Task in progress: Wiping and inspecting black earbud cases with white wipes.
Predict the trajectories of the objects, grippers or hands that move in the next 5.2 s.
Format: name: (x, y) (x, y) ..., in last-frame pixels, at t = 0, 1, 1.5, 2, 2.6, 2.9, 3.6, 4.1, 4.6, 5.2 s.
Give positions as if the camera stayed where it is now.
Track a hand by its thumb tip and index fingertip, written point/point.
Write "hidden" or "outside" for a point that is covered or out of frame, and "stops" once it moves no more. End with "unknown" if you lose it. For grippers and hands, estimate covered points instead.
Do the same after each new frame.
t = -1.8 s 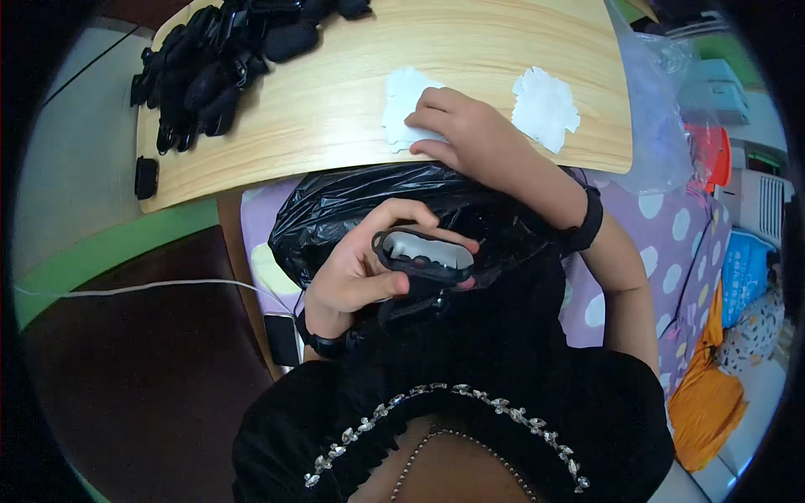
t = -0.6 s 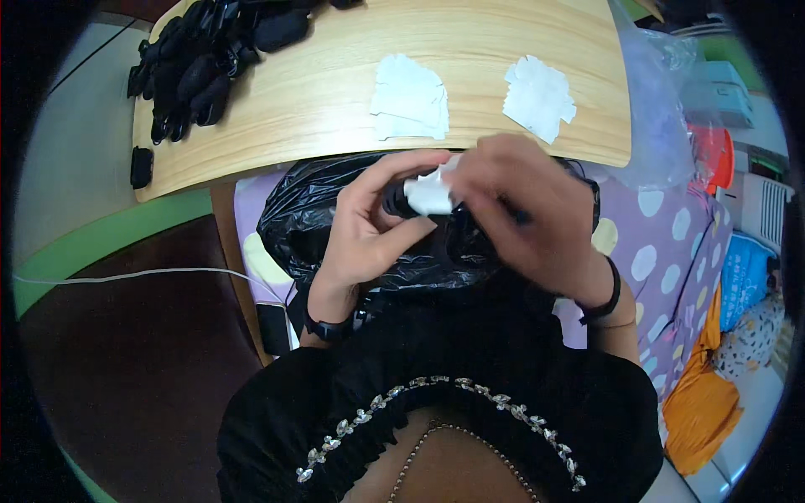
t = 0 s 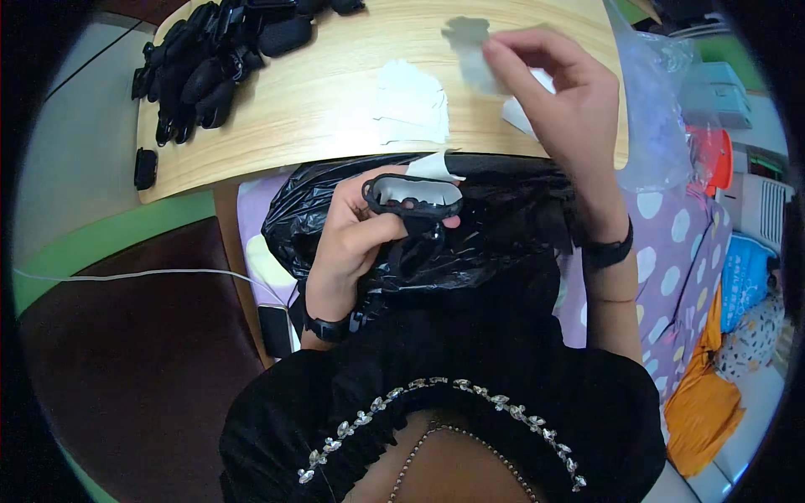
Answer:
black earbud case: (413, 201) (417, 210) (398, 200) (391, 205) (382, 194) (393, 195) (387, 194) (383, 200) (410, 212) (410, 212)
white wipe: (415, 192) hidden hidden hidden hidden (418, 209) (414, 210) (407, 215) hidden hidden
white wipe: (431, 167) (426, 161) (407, 213) (404, 209) (417, 193) hidden hidden hidden hidden hidden
white wipe: (473, 54) (416, 97) (416, 97) (416, 97) (416, 97) (416, 97) hidden hidden hidden hidden
left hand: (407, 227)/(442, 167) (407, 235)/(413, 165) (432, 235)/(430, 157) (432, 228)/(425, 151) (417, 208)/(390, 129) (327, 171)/(452, 168) (344, 174)/(422, 155) (355, 185)/(422, 172) (368, 247)/(360, 173) (172, 153)/(138, 158)
right hand: (485, 66)/(478, 50) (437, 150)/(428, 138) (450, 241)/(422, 225) (439, 232)/(404, 217) (459, 273)/(413, 245) (477, 238)/(442, 222) (437, 278)/(407, 244) (436, 285)/(398, 245) (540, 245)/(538, 206) (417, 94)/(404, 82)

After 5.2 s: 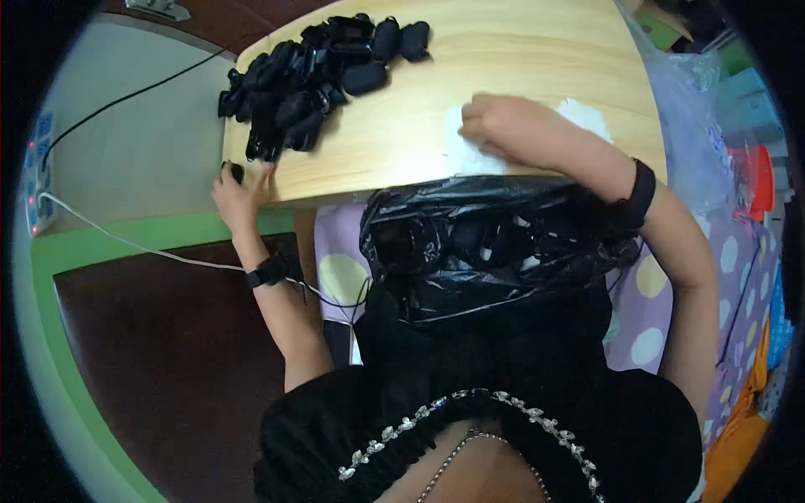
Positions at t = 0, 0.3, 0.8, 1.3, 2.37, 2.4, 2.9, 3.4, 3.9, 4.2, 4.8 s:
black earbud case: (234, 172) (242, 163) (369, 161) (499, 175) (515, 172) (518, 175) (497, 197) (501, 192) (513, 190) (511, 204) (500, 217)
white wipe: (470, 138) (466, 130) (501, 107) (492, 220) (496, 193) (500, 196) (468, 213) (486, 212) (507, 207) hidden hidden
white wipe: hidden hidden hidden hidden hidden hidden (575, 139) (567, 145) (589, 202) (543, 226) (510, 248)
left hand: (260, 167)/(226, 166) (251, 177)/(234, 167) (358, 196)/(307, 163) (489, 232)/(473, 183) (469, 211)/(458, 180) (467, 210)/(458, 180) (433, 189)/(494, 173) (479, 189)/(529, 194) (493, 178)/(547, 191) (516, 182)/(564, 191) (503, 194)/(539, 196)
right hand: (479, 132)/(468, 121) (491, 148)/(485, 140) (526, 116)/(514, 103) (530, 226)/(515, 201) (514, 238)/(488, 212) (513, 239)/(488, 213) (578, 158)/(582, 143) (576, 166)/(578, 157) (590, 181)/(584, 173) (566, 236)/(564, 223) (530, 279)/(519, 262)

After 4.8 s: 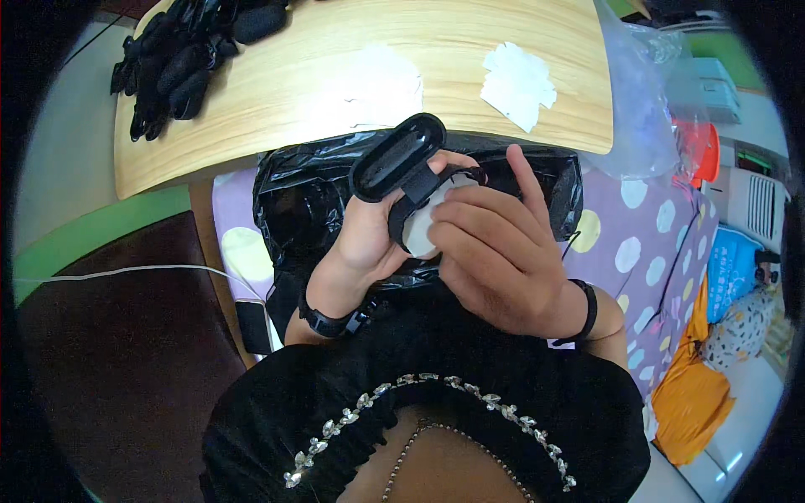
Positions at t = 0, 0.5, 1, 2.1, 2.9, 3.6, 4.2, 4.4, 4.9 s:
black earbud case: (415, 189) (400, 180) hidden hidden hidden hidden hidden hidden hidden
black earbud case: (260, 21) (260, 21) (260, 21) (311, 121) (423, 152) (379, 182) (398, 146) (396, 147) (369, 187)
white wipe: (429, 220) (418, 208) hidden hidden hidden hidden hidden hidden hidden
white wipe: hidden hidden hidden (402, 99) (478, 189) (439, 165) (397, 171) (388, 174) hidden
white wipe: hidden hidden hidden hidden (384, 99) (403, 108) (376, 113) (371, 112) (419, 144)
left hand: (419, 152)/(466, 152) (408, 143)/(445, 149) (362, 190)/(355, 168) (309, 166)/(310, 85) (405, 187)/(396, 116) (416, 206)/(419, 118) (413, 177)/(403, 115) (404, 173)/(389, 109) (308, 153)/(393, 142)
right hand: (456, 254)/(442, 237) (441, 233)/(417, 216) (460, 256)/(454, 245) (406, 88)/(408, 81) (494, 161)/(488, 143) (482, 205)/(465, 179) (446, 192)/(421, 158) (450, 179)/(426, 145) (507, 123)/(510, 108)

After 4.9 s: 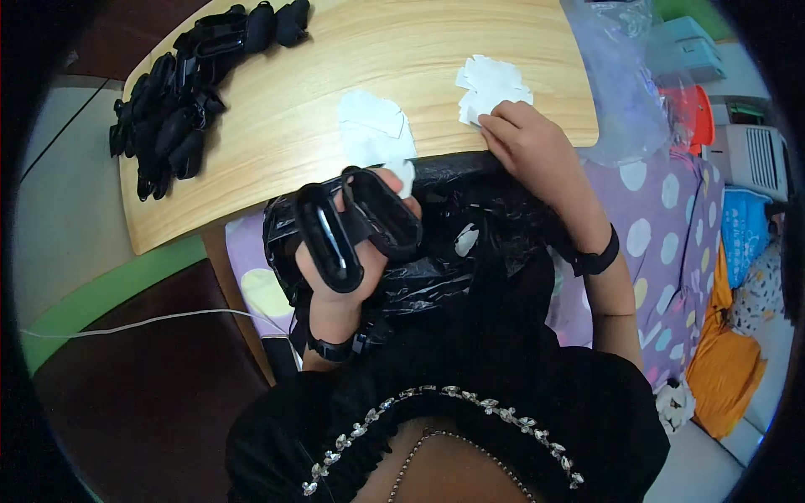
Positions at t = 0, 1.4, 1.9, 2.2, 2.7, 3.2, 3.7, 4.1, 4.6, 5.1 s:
black earbud case: (360, 226) (383, 229) (387, 238) (387, 250) hidden hidden hidden hidden hidden hidden
black earbud case: (175, 131) (175, 131) (175, 131) (175, 131) (175, 131) (165, 112) (318, 148) (316, 162) (419, 180) (409, 166)
white wipe: (401, 176) hidden (441, 231) (421, 195) (562, 114) (522, 158) (360, 227) (375, 224) (602, 168) (398, 210)
white wipe: (484, 106) (409, 250) (409, 244) (406, 242) hidden hidden hidden hidden hidden hidden
left hand: (301, 202)/(378, 178) (382, 203)/(400, 203) (372, 206)/(407, 237) (374, 215)/(416, 204) (263, 138)/(235, 117) (160, 128)/(140, 110) (306, 149)/(350, 105) (313, 187)/(359, 113) (423, 213)/(381, 131) (419, 209)/(394, 140)
right hand: (488, 134)/(488, 119) (433, 254)/(417, 253) (457, 257)/(447, 232) (441, 224)/(431, 209) (594, 132)/(587, 127) (565, 163)/(560, 153) (387, 270)/(384, 245) (410, 269)/(381, 247) (508, 227)/(535, 191) (440, 223)/(413, 199)

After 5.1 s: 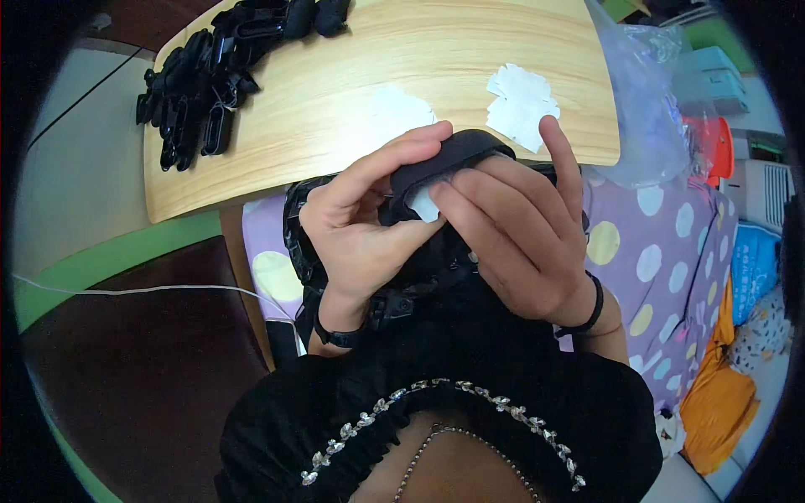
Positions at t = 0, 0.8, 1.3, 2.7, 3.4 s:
black earbud case: (440, 163) (401, 166) (380, 213) (410, 190) hidden
white wipe: (426, 202) (419, 169) hidden hidden hidden
white wipe: hidden hidden (507, 115) (428, 216) hidden
left hand: (445, 205)/(430, 135) (406, 187)/(393, 136) (389, 213)/(400, 156) (348, 164)/(434, 160) (231, 137)/(204, 139)
right hand: (464, 220)/(443, 193) (445, 217)/(407, 193) (510, 138)/(511, 123) (457, 233)/(426, 223) (515, 135)/(522, 119)

